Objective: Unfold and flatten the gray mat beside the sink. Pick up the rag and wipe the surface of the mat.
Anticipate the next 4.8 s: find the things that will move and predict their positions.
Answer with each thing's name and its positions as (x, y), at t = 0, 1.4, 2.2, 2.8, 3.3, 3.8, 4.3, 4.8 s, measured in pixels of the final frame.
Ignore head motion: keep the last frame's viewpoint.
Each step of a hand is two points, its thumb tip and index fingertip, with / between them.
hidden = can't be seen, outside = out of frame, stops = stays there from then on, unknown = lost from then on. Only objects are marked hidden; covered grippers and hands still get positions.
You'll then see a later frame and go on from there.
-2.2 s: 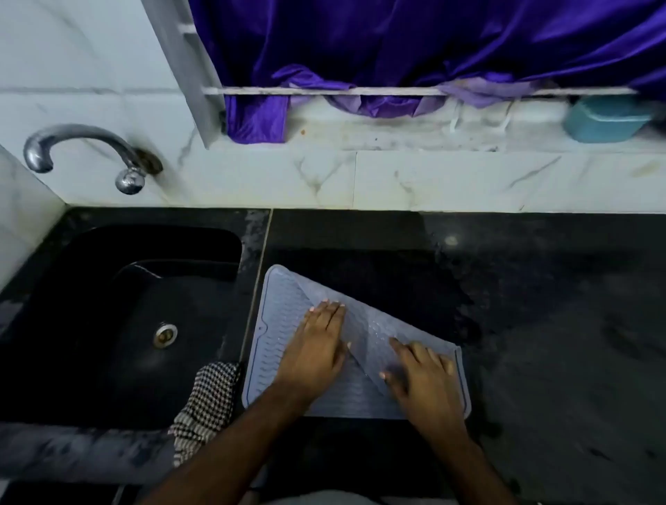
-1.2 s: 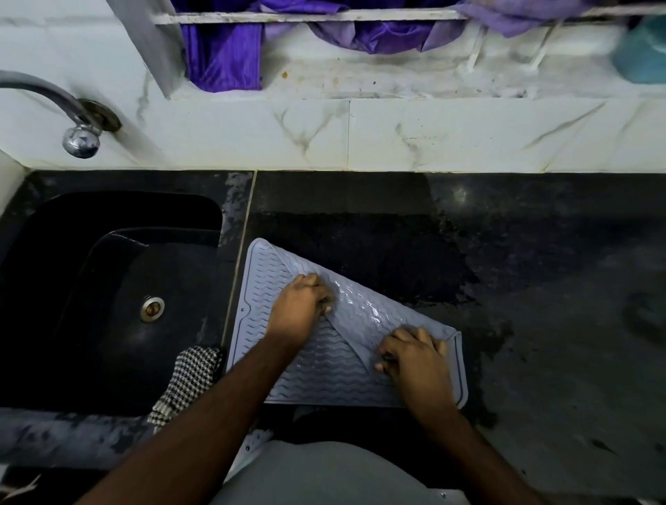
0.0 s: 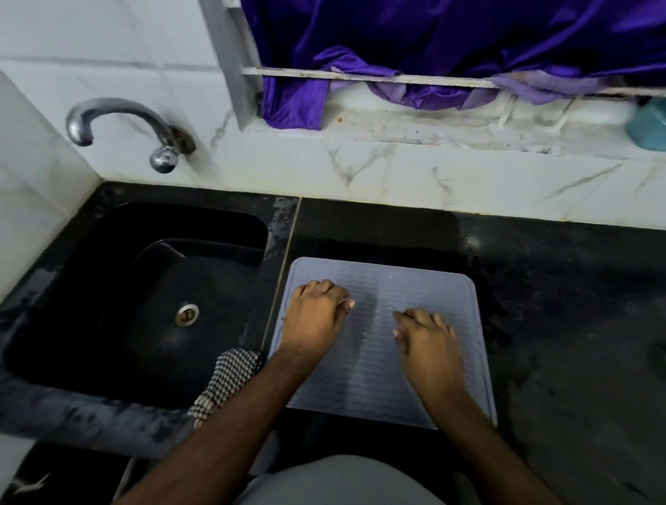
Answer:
black and white checkered rag: (226, 382) (265, 376) (345, 293) (325, 262) (433, 279) (326, 265) (465, 288) (385, 289)
left hand: (351, 297)/(346, 295) (253, 333)/(250, 318) (300, 337)/(298, 290) (307, 302)/(299, 276) (309, 295)/(300, 271) (305, 309)/(305, 274) (312, 299)/(301, 271) (301, 312)/(304, 278)
right hand: (399, 329)/(398, 315) (262, 335)/(236, 343) (333, 287)/(364, 262) (311, 277)/(298, 263) (429, 288)/(420, 277) (313, 280)/(309, 266) (461, 296)/(450, 286) (354, 291)/(370, 270)

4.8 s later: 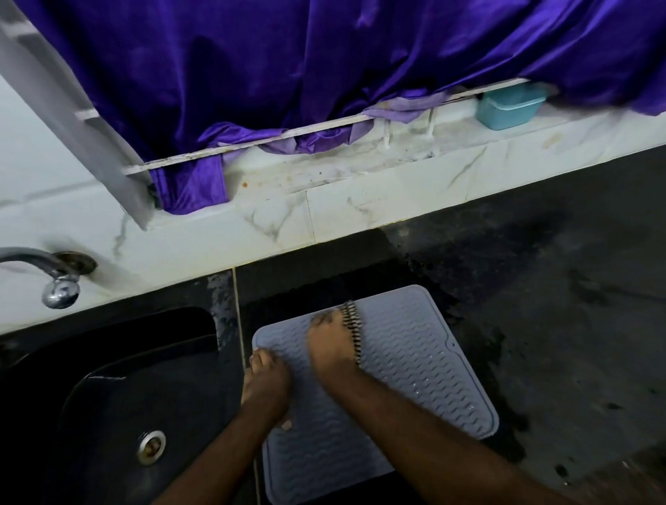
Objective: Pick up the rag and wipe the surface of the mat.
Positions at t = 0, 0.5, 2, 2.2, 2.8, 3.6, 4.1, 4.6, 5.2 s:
black and white checkered rag: (351, 325) (392, 291) (356, 323) (315, 331) (389, 316) (319, 342) (343, 335) (280, 353) (271, 357)
left hand: (279, 388)/(269, 350) (279, 388)/(265, 347) (289, 382)/(288, 350) (278, 377)/(273, 360) (269, 388)/(266, 384) (282, 420)/(260, 373) (283, 421)/(258, 375) (279, 418)/(247, 375) (275, 409)/(251, 370)
right hand: (322, 341)/(330, 314) (394, 313)/(399, 284) (370, 329)/(350, 326) (319, 343)/(304, 323) (391, 317)/(374, 310) (301, 369)/(307, 357) (333, 353)/(334, 329) (283, 382)/(264, 367) (265, 387)/(254, 363)

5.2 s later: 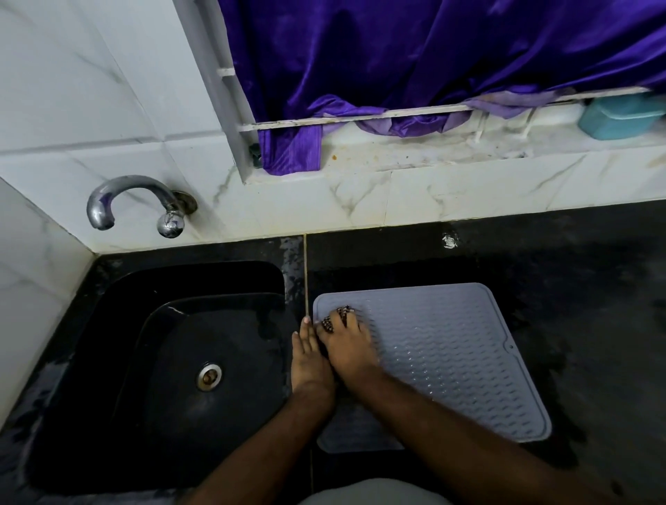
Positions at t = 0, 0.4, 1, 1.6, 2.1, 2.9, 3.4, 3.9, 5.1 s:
black and white checkered rag: (336, 318) (395, 305) (353, 316) (433, 316) (502, 316) (347, 330) (385, 334) (491, 331) (449, 335)
left hand: (332, 364)/(316, 325) (337, 369)/(330, 321) (334, 363)/(322, 325) (361, 345)/(325, 324) (364, 351)/(319, 325) (361, 377)/(320, 326) (354, 373)/(317, 327) stops
right hand: (327, 342)/(319, 320) (383, 335)/(379, 319) (352, 338)/(350, 316) (438, 337)/(431, 317) (504, 330)/(501, 321) (358, 337)/(345, 318) (389, 345)/(370, 337) (482, 338)/(481, 333) (454, 356)/(443, 339)

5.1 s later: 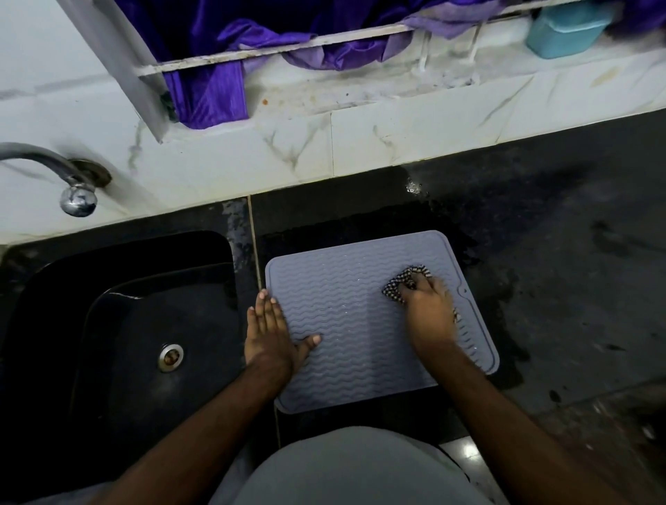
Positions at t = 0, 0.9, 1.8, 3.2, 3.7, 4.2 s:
black and white checkered rag: (404, 282) (405, 291) (418, 290) (366, 314) (363, 316) (390, 318)
left hand: (317, 331)/(266, 297) (316, 332)/(265, 296) (318, 334)/(265, 298) (337, 286)/(355, 287) (359, 320)/(362, 303) (325, 343)/(294, 301)
right hand: (410, 302)/(399, 286) (419, 296)/(407, 287) (425, 302)/(415, 290) (379, 302)/(370, 289) (350, 320)/(372, 295) (394, 316)/(396, 288)

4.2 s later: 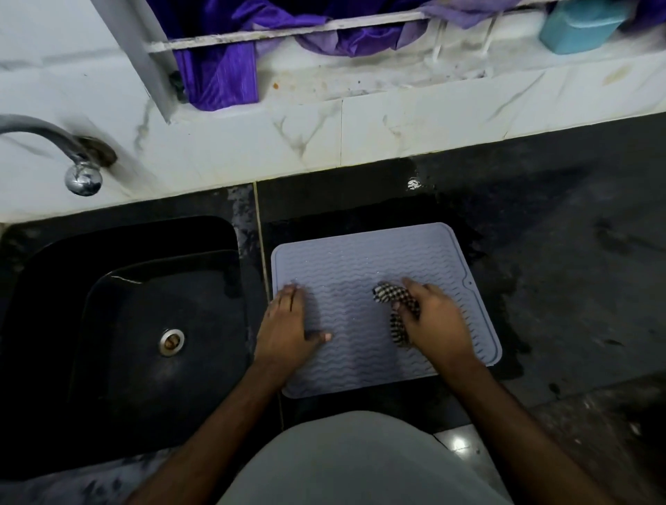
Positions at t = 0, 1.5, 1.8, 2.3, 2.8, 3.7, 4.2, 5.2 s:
black and white checkered rag: (396, 307) (372, 296) (399, 293) (445, 288) (443, 301) (355, 299) (354, 299) (295, 307)
left hand: (330, 330)/(299, 289) (331, 346)/(297, 283) (332, 348)/(298, 282) (336, 347)/(302, 279) (336, 346)/(305, 282) (336, 342)/(292, 285) (305, 335)/(284, 291) (297, 347)/(280, 295)
right hand: (400, 305)/(403, 277) (384, 293)/(375, 283) (410, 291)/(403, 284) (456, 282)/(443, 272) (452, 299)/(452, 297) (362, 317)/(361, 302) (355, 311)/(361, 295) (301, 340)/(298, 302)

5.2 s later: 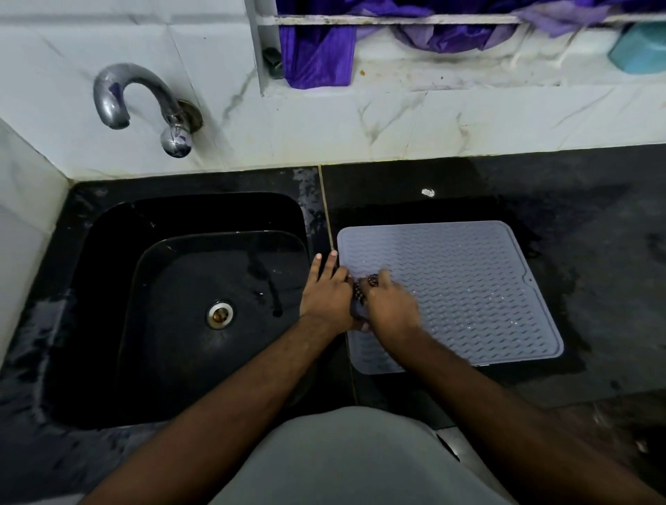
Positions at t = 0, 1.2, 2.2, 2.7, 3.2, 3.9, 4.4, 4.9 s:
black and white checkered rag: (364, 287) (364, 308) (432, 302) (465, 299) (499, 296) (522, 300) (493, 314) (468, 323)
left hand: (371, 325)/(350, 275) (369, 325)/(349, 272) (370, 300)/(358, 282) (370, 293)/(359, 270) (353, 304)/(339, 273) (347, 299)/(339, 283) (503, 274)/(470, 305) (471, 288)/(460, 289)
right hand: (370, 319)/(368, 283) (373, 314)/(358, 295) (452, 298)/(425, 281) (483, 298)/(460, 277) (519, 291)/(496, 276) (546, 305)/(532, 277) (485, 318)/(489, 288) (467, 312)/(461, 302)

